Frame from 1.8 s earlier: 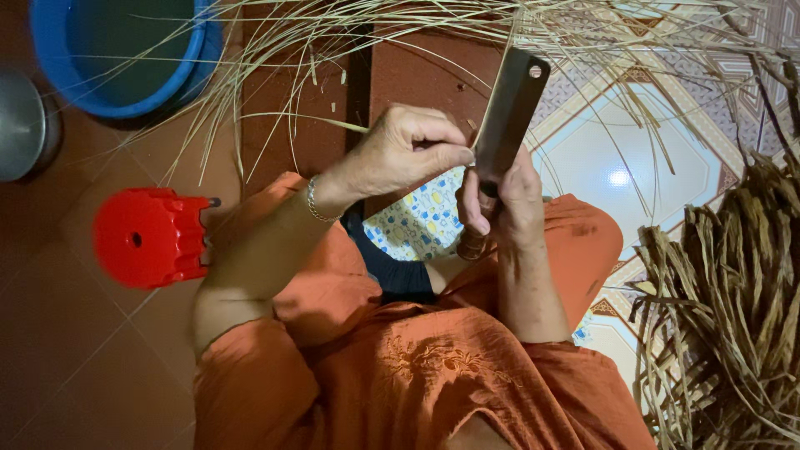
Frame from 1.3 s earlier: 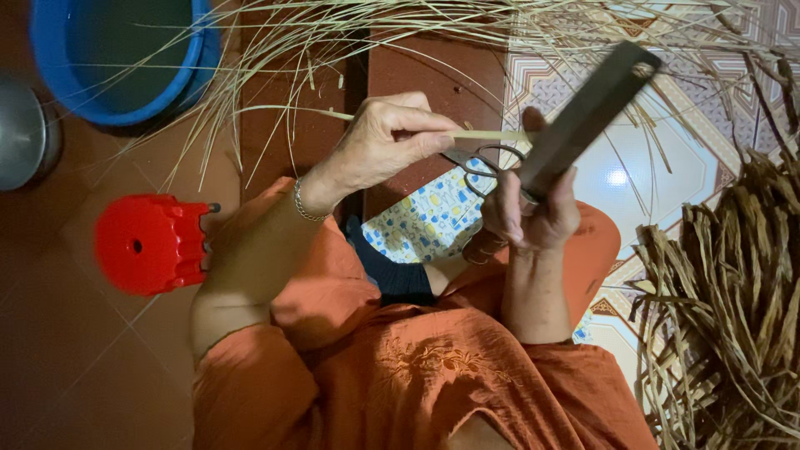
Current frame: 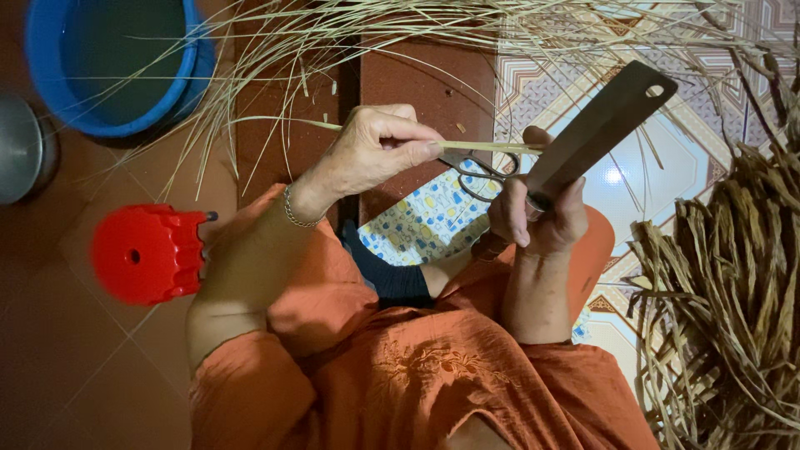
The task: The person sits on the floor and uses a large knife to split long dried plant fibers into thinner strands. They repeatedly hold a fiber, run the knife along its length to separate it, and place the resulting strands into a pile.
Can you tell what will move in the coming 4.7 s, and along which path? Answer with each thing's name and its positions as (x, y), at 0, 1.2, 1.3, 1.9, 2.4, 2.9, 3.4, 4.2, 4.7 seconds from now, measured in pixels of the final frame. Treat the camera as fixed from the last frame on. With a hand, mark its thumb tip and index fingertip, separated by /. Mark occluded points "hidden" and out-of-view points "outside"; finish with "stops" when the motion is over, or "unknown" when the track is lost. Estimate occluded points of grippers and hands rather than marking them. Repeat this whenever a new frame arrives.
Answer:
large knife with wooden handle: (578, 150) (536, 127) (534, 126) (520, 133) (491, 145) (475, 156) (471, 176) (479, 418) (619, 135)
long pale plant fiber strip: (469, 145) (472, 137) (471, 136) (455, 143) (454, 139) (449, 151) (447, 180) (429, 372) (428, 195)
left hand: (435, 151)/(442, 142) (459, 144)/(467, 131) (457, 143)/(464, 131) (442, 157)/(457, 141) (432, 139)/(446, 118) (435, 152)/(438, 147) (439, 175)/(437, 178) (406, 305)/(404, 293) (412, 196)/(391, 193)
right hand: (591, 183)/(533, 127) (561, 148)/(502, 121) (557, 145)/(499, 118) (544, 148)/(485, 136) (515, 158)/(465, 149) (499, 167)/(451, 151) (493, 197)/(445, 197) (574, 242)/(510, 234) (631, 175)/(577, 152)

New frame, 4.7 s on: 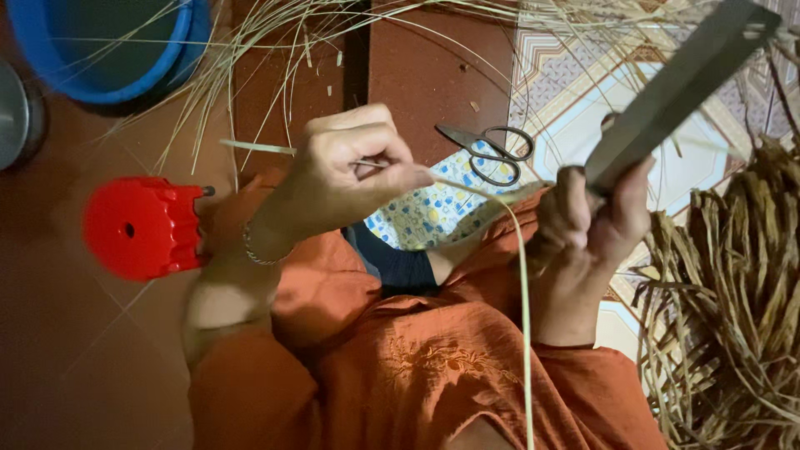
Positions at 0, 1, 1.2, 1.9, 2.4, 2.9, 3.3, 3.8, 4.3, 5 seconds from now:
large knife with wooden handle: (650, 125) (633, 83) (604, 105) (500, 99) (528, 88) (551, 91) (562, 98) (557, 87) (544, 89) (496, 97)
long pale plant fiber strip: (444, 180) (457, 103) (458, 99) (460, 100) (467, 88) (480, 87) (476, 89) (479, 61) (486, 64) (490, 101)
left hand: (431, 180)/(406, 177) (436, 99)/(419, 99) (442, 97)/(422, 101) (443, 99)/(422, 103) (446, 92)/(424, 93) (443, 94)/(442, 95) (437, 100)/(426, 101) (452, 63)/(443, 70) (466, 69)/(465, 72) (479, 99)/(464, 104)
right hand: (658, 168)/(603, 142) (658, 83)/(617, 89) (611, 133)/(557, 90) (520, 106)/(489, 106) (540, 76)/(524, 94) (556, 68)/(550, 87) (570, 67)/(556, 81) (581, 68)/(541, 70) (571, 91)/(518, 81) (524, 105)/(483, 108)

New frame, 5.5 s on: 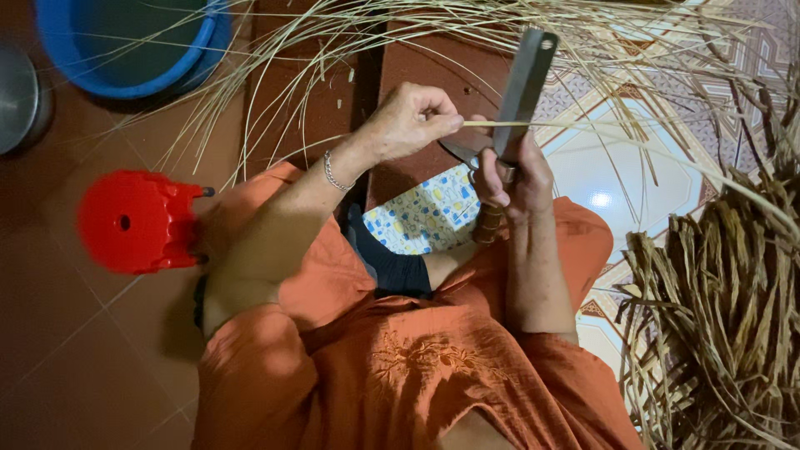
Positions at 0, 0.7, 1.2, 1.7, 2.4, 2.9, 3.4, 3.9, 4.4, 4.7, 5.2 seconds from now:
large knife with wooden handle: (516, 122) (520, 121) (487, 130) (511, 124) (484, 132) (477, 129) (467, 140) (487, 134) (476, 150) (444, 223) (429, 267)
long pale plant fiber strip: (481, 124) (475, 121) (475, 130) (465, 121) (465, 129) (466, 128) (465, 131) (458, 125) (451, 144) (427, 223) (426, 267)
left hand: (458, 122)/(451, 126) (452, 121)/(444, 124) (460, 127)/(450, 134) (441, 122)/(434, 124) (443, 132)/(438, 139) (447, 127)/(436, 130) (450, 130)/(439, 133) (438, 123)/(429, 127) (425, 139)/(421, 140) (407, 207)/(402, 209) (418, 255)/(402, 245)
right hand: (539, 129)/(480, 115) (541, 128)/(488, 115) (502, 138)/(463, 130) (534, 132)/(488, 120) (509, 137)/(461, 121) (497, 139)/(464, 130) (486, 144)/(451, 134) (506, 140)/(460, 121) (498, 166)/(461, 162) (489, 257)/(454, 265) (499, 300)/(454, 303)

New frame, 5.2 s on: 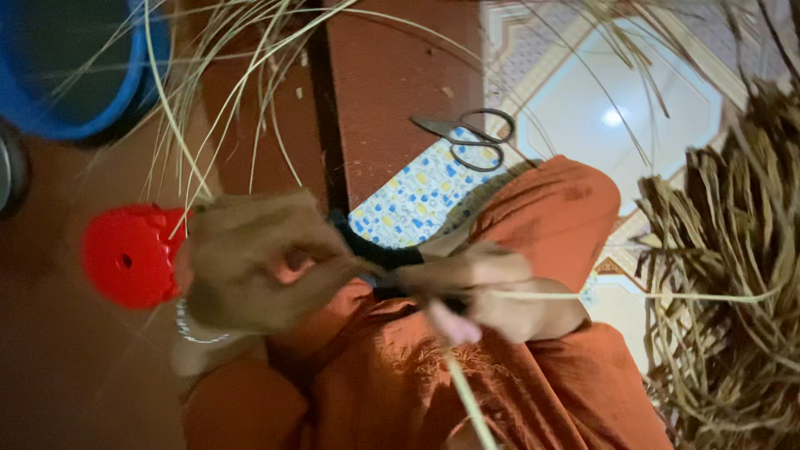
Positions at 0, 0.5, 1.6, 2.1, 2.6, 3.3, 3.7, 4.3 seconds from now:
large knife with wooden handle: (390, 269) (487, 221) (529, 66) (520, 47) (434, 95) (422, 99) (434, 89) (459, 60)
long pale plant fiber strip: (381, 273) (427, 231) (403, 112) (400, 91) (399, 96) (404, 102) (397, 98) (399, 82)
left hand: (368, 263)/(348, 256) (395, 228)/(373, 240) (377, 118)/(366, 122) (367, 92)/(340, 96) (385, 96)/(361, 101) (393, 100)/(368, 106) (381, 109)/(368, 103) (374, 89)/(368, 96)
right hand: (468, 299)/(424, 303) (506, 250)/(446, 219) (557, 76)/(504, 66) (542, 45)/(507, 37) (462, 103)/(417, 92) (443, 102)/(408, 105) (454, 97)/(418, 99) (475, 50)/(444, 47)

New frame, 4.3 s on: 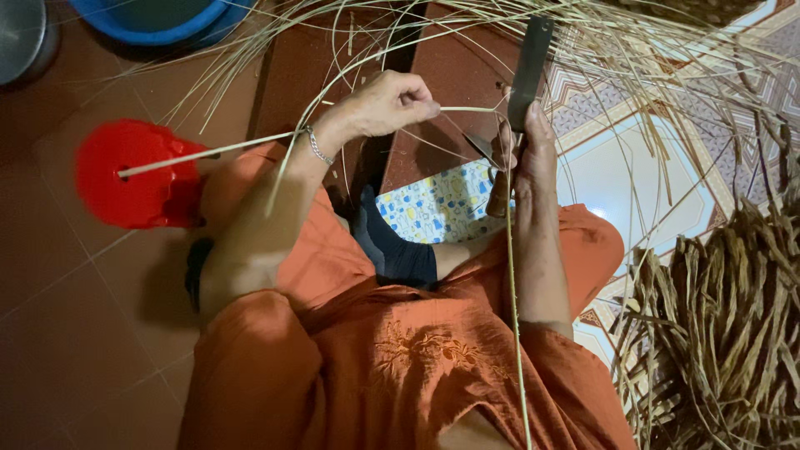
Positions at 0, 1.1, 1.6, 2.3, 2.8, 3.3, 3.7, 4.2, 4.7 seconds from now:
large knife with wooden handle: (519, 106) (530, 117) (534, 135) (478, 117) (483, 113) (473, 117) (454, 142) (425, 147) (471, 141)
long pale plant fiber strip: (460, 109) (453, 102) (446, 115) (469, 100) (459, 99) (458, 98) (487, 103) (480, 35) (401, 13)
left hand: (437, 108)/(426, 113) (436, 100)/(413, 98) (427, 109)/(430, 110) (459, 104)/(449, 90) (442, 102)/(433, 105) (445, 98)/(434, 78) (486, 103)/(496, 84) (490, 41)/(491, 47) unknown
right hand: (536, 102)/(507, 91) (545, 97)/(532, 103) (554, 108)/(539, 117) (501, 110)/(474, 149) (503, 107)/(465, 98) (491, 110)/(470, 115) (461, 122)/(446, 136) (428, 142)/(415, 144) (467, 162)/(487, 112)

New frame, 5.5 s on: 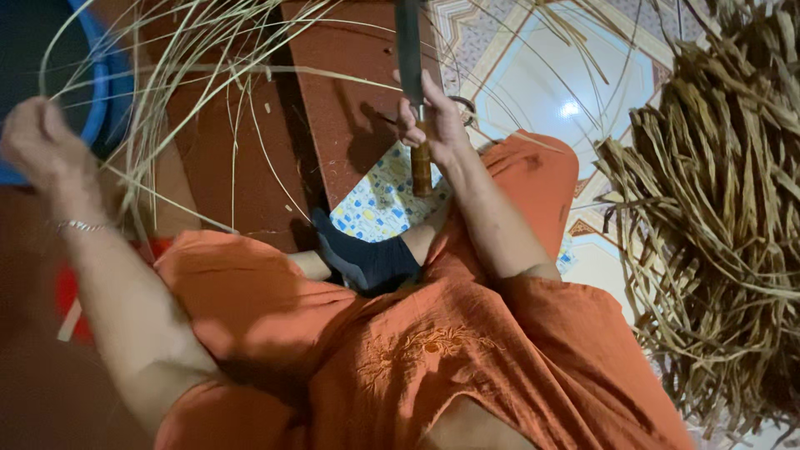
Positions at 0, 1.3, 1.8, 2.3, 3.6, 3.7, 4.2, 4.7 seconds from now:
large knife with wooden handle: (414, 85) (384, 93) (388, 108) (356, 153) (357, 180) stops
long pale plant fiber strip: (44, 87) (159, 90) (299, 58) (299, 58) (231, 108) (231, 106) (293, 99) (379, 49)
left hand: (48, 116)/(56, 110) (125, 125)/(104, 109) (249, 89)/(238, 67) (279, 86)/(269, 61) (379, 91)/(371, 69) (373, 88)/(373, 79) (321, 77)/(308, 82) (327, 62)/(330, 59)
right hand: (432, 74)/(398, 80) (399, 69)/(383, 93) (390, 94)/(378, 96) (361, 162)/(363, 120) (363, 152)/(357, 142) (362, 151)/(354, 140) (368, 129)/(357, 114) (415, 91)/(407, 88)

